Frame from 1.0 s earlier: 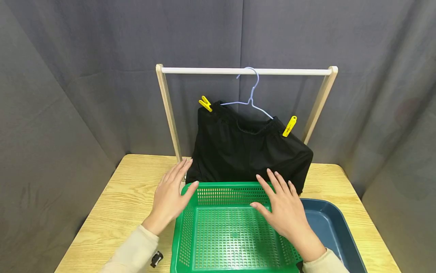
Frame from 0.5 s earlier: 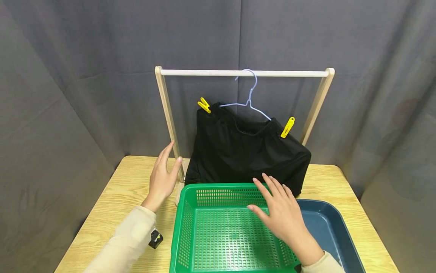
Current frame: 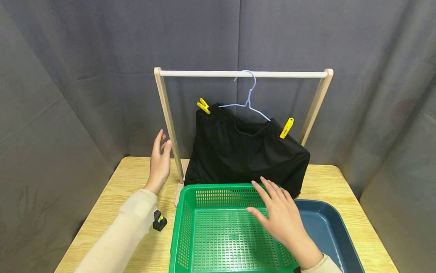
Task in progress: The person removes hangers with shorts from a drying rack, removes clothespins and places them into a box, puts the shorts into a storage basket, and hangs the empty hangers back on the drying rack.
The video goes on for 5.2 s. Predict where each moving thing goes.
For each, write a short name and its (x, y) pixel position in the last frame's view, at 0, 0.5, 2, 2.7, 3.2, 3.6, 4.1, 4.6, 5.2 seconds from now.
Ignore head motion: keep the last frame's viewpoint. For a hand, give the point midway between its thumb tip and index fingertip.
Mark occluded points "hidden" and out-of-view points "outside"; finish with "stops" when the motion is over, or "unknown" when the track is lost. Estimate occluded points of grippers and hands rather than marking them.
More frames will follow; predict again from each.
black shorts: (244, 155) (244, 155) (244, 155) (244, 155) (244, 155) (244, 156) (245, 155) (248, 146) (255, 153)
light blue wire hanger: (247, 106) (247, 106) (247, 106) (247, 106) (247, 106) (247, 107) (248, 107) (260, 90) (265, 99)
yellow clothespin: (287, 128) (287, 128) (287, 128) (287, 128) (287, 128) (285, 130) (290, 127) (305, 116) (318, 124)
yellow clothespin: (204, 106) (204, 106) (204, 106) (204, 106) (204, 106) (204, 106) (204, 110) (206, 90) (199, 100)
left hand: (170, 135) (170, 127) (175, 129) stops
right hand: (249, 192) (247, 193) (277, 156) (292, 143) (287, 141) (286, 142) (292, 139) (305, 129) (316, 137)

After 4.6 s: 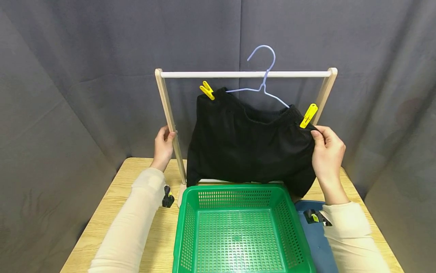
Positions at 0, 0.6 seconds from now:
black shorts: (251, 147) (257, 155)
light blue wire hanger: (262, 90) (268, 100)
yellow clothespin: (309, 116) (323, 124)
yellow clothespin: (207, 91) (200, 101)
right hand: (308, 130) (321, 138)

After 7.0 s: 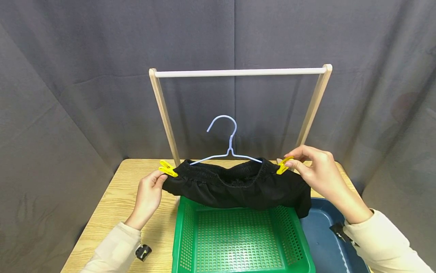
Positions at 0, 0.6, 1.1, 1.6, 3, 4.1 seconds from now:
yellow clothespin: (284, 165) (293, 161) (304, 155) (314, 160) (322, 208) (323, 236)
right hand: (283, 160) (294, 155) (301, 154) (310, 159) (314, 202) (309, 227)

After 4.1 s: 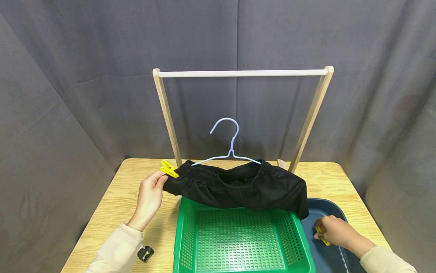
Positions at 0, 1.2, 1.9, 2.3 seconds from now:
right hand: (309, 227) (311, 209) (282, 198) (248, 195)

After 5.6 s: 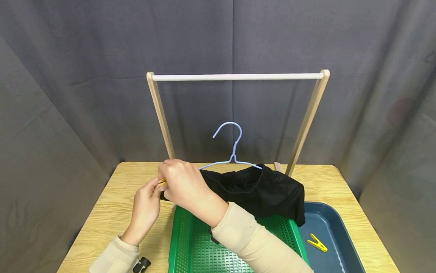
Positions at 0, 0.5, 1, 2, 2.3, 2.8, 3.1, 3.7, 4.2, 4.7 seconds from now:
yellow clothespin: (162, 182) (157, 184) (160, 200) (223, 226) (241, 229) (267, 227) (279, 225) (306, 217) (316, 227) (312, 243)
left hand: (170, 179) (165, 188) (166, 186) (169, 182) stops
right hand: (172, 179) (166, 181) (169, 196) (219, 224) (236, 227) (257, 226) (271, 224) (296, 215) (305, 225) (303, 237)

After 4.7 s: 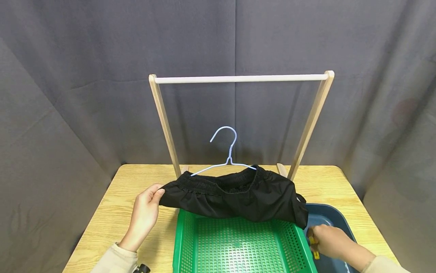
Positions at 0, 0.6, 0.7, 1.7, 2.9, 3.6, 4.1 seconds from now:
right hand: (306, 240) (311, 242) (311, 243) (313, 222) (289, 185) (266, 169) (266, 170)

